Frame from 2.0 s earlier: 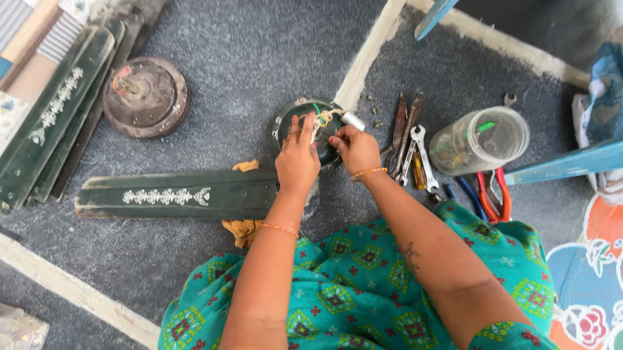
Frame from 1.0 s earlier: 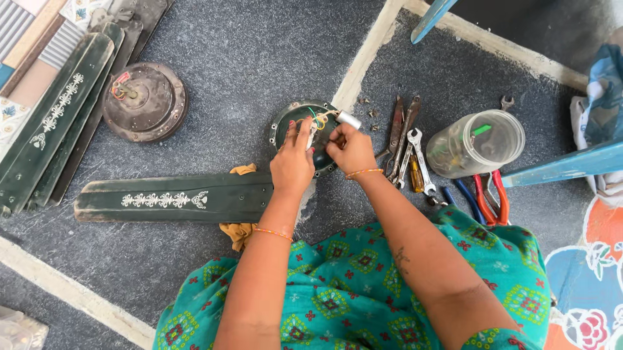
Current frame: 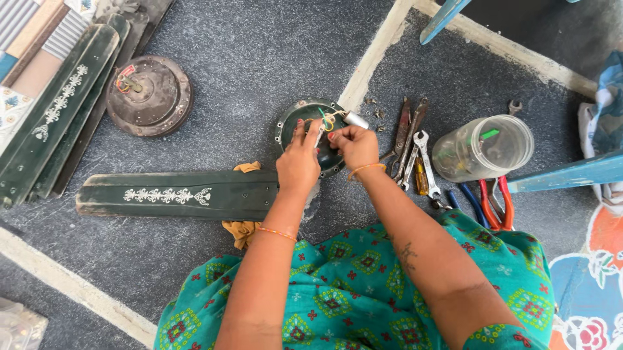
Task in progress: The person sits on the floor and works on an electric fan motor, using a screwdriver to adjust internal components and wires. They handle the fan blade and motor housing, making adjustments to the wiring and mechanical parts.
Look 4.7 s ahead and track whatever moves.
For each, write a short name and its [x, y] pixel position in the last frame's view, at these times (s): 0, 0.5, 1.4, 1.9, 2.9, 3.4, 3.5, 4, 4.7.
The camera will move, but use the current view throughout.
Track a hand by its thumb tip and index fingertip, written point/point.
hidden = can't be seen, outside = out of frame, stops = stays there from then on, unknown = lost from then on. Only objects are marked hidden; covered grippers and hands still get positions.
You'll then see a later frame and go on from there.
right hand: [330, 134]/[332, 138] [336, 143]/[338, 135] [334, 147]/[338, 140] [335, 146]/[337, 140] [335, 143]/[342, 141] [334, 142]/[341, 143] [334, 142]/[341, 143] [334, 139]/[343, 148] [334, 137]/[341, 138]

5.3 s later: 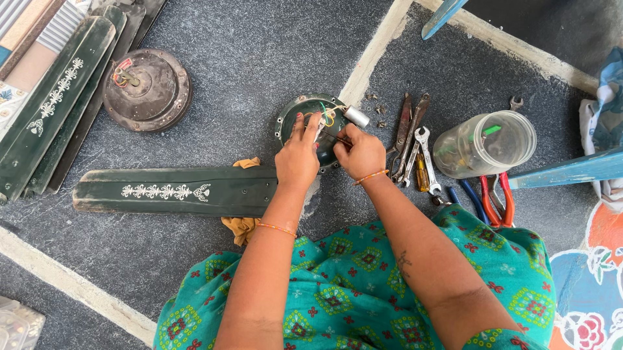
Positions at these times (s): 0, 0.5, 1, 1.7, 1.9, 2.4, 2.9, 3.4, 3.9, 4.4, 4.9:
right hand: [339, 145]/[342, 138] [336, 140]/[341, 137] [332, 137]/[337, 147] [336, 139]/[339, 139] [333, 140]/[339, 138] [333, 135]/[336, 142] [333, 138]/[340, 138] [331, 138]/[335, 141] [333, 142]/[338, 137] [330, 139]/[336, 142] [330, 136]/[330, 146]

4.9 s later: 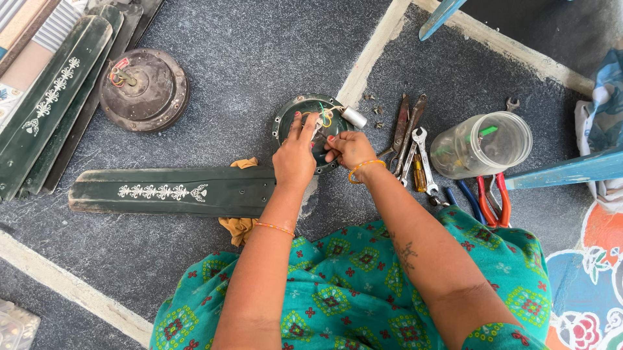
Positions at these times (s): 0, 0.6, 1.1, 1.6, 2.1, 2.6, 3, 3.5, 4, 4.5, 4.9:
small brown-handled screwdriver: [337, 142] [345, 168] [351, 188] stops
silver cylindrical capacitor: [354, 118] [354, 118] [354, 116] [349, 112] [312, 111] [292, 131] [289, 147] [302, 147] [300, 144] [303, 138] [304, 138]
left hand: [307, 144]/[314, 114] [308, 144]/[314, 116] [306, 145]/[312, 116] [312, 145]/[298, 110] [283, 108]/[286, 107] [294, 121]/[285, 107] [288, 137]/[280, 119] [301, 147]/[298, 138] [299, 141]/[297, 136] [299, 136]/[297, 133] [301, 135]/[299, 133]
right hand: [328, 136]/[327, 147] [346, 168]/[358, 171] [353, 129]/[368, 130] [346, 121]/[360, 108] [314, 121]/[324, 104] [314, 135]/[312, 115] [326, 133]/[326, 121] [321, 141]/[324, 133] [319, 143]/[323, 133] stops

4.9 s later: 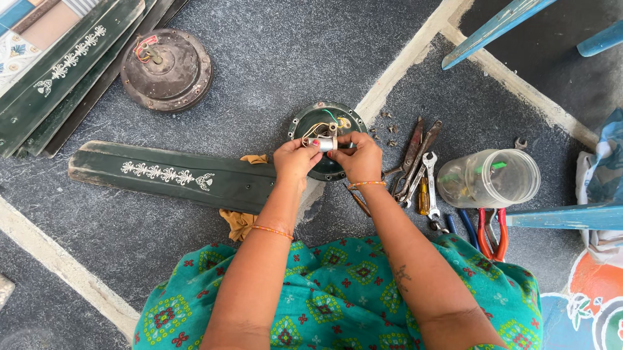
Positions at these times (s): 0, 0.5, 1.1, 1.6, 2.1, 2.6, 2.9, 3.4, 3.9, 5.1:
silver cylindrical capacitor: [324, 144] [326, 144] [327, 144] [329, 146] [330, 147] stops
left hand: [317, 141]/[315, 139] [320, 143]/[318, 143] [320, 143]/[319, 144] [321, 140]/[322, 150] [303, 128]/[312, 154] [316, 151]/[318, 148] [318, 147]/[320, 147] [323, 151]/[324, 153] [320, 157]/[314, 141] [330, 160]/[317, 147]

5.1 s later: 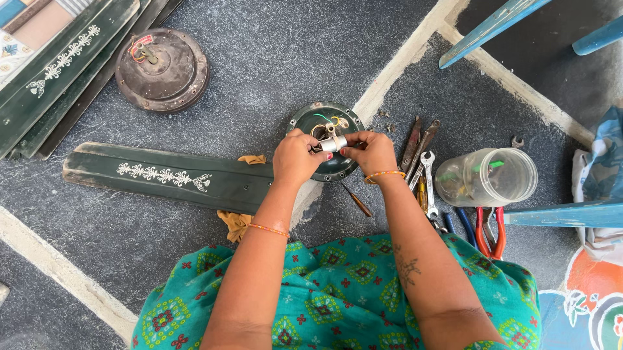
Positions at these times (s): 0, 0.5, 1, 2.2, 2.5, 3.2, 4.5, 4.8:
silver cylindrical capacitor: [334, 144] [334, 144] [334, 144] [331, 144] [336, 146] [339, 126] stops
left hand: [330, 158]/[316, 146] [328, 156]/[318, 147] [327, 153]/[316, 146] [327, 153]/[315, 144] [330, 150]/[318, 146] [348, 157]/[336, 161] [325, 151]/[313, 147] [328, 166]/[309, 119]
right hand: [342, 153]/[345, 141] [338, 153]/[343, 143] [340, 146]/[344, 142] [343, 143]/[345, 150] [345, 139]/[348, 139] [362, 125]/[364, 125] stops

